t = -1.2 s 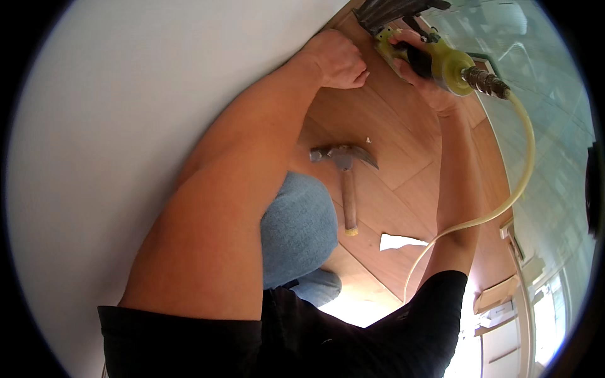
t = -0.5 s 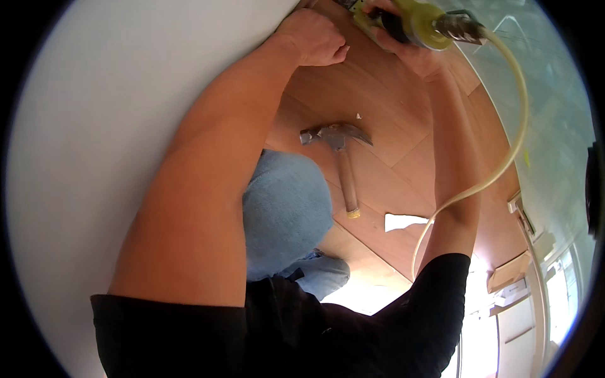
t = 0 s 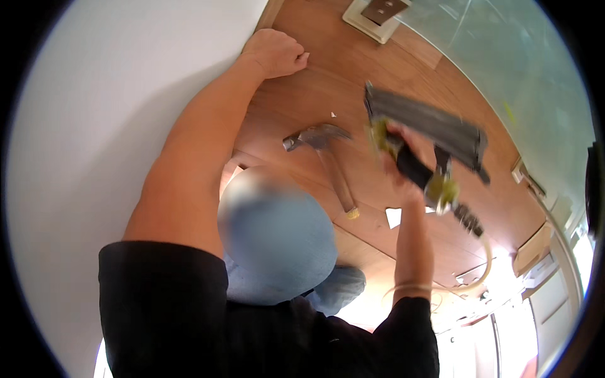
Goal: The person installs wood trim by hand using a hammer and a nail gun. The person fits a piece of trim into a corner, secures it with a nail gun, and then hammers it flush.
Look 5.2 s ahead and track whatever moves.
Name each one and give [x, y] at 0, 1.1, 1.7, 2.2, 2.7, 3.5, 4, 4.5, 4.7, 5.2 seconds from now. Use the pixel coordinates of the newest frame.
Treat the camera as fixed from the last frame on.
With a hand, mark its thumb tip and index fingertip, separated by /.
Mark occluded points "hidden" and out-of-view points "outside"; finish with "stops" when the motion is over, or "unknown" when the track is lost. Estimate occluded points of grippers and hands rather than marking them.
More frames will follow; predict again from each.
yellow-green pneumatic nail gun: [425, 151] [381, 245] [356, 237] [353, 237] [350, 236] [346, 252] stops
claw hammer with wooden handle: [329, 163] [329, 163] [329, 163] [329, 163] [329, 163] [327, 156] [331, 174] [316, 287] [314, 289] [328, 280]
left hand: [302, 55]/[282, 60] [288, 96]/[286, 88] [215, 174]/[219, 167] [234, 147]/[233, 149] [231, 139]/[232, 151] [179, 207]/[177, 197] [177, 242]/[173, 231] [193, 258]/[185, 240] [180, 242]/[174, 222] [215, 155]/[215, 145]
right hand: [379, 156]/[396, 131] [382, 251]/[390, 249] [373, 250]/[371, 239] [368, 249]/[366, 238] [365, 250]/[364, 239] [333, 186]/[349, 170] [319, 194]/[331, 173] [310, 290]/[316, 274] [308, 290]/[314, 278] [324, 278]/[329, 269]

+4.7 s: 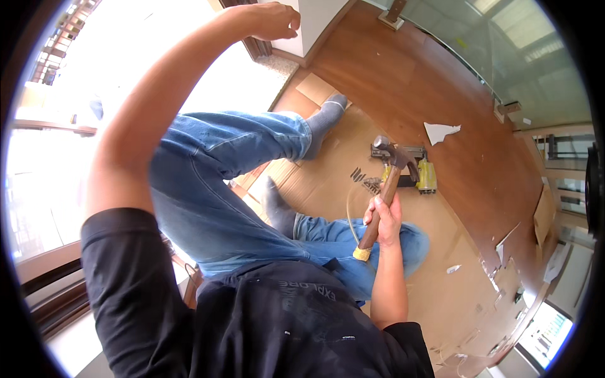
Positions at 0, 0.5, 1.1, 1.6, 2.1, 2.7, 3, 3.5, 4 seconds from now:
claw hammer with wooden handle: [389, 189] [399, 181] [362, 128] [309, 96] [309, 92] stops
left hand: [294, 35]/[294, 28] [285, 80]/[283, 78] [290, 59]/[291, 65] [295, 56]/[297, 69] [294, 58]/[294, 67] stops
right hand: [380, 197]/[383, 185] [393, 187]/[394, 178] [361, 156]/[367, 136] [316, 107]/[326, 96] [315, 104]/[324, 93] [313, 105]/[320, 94] stops

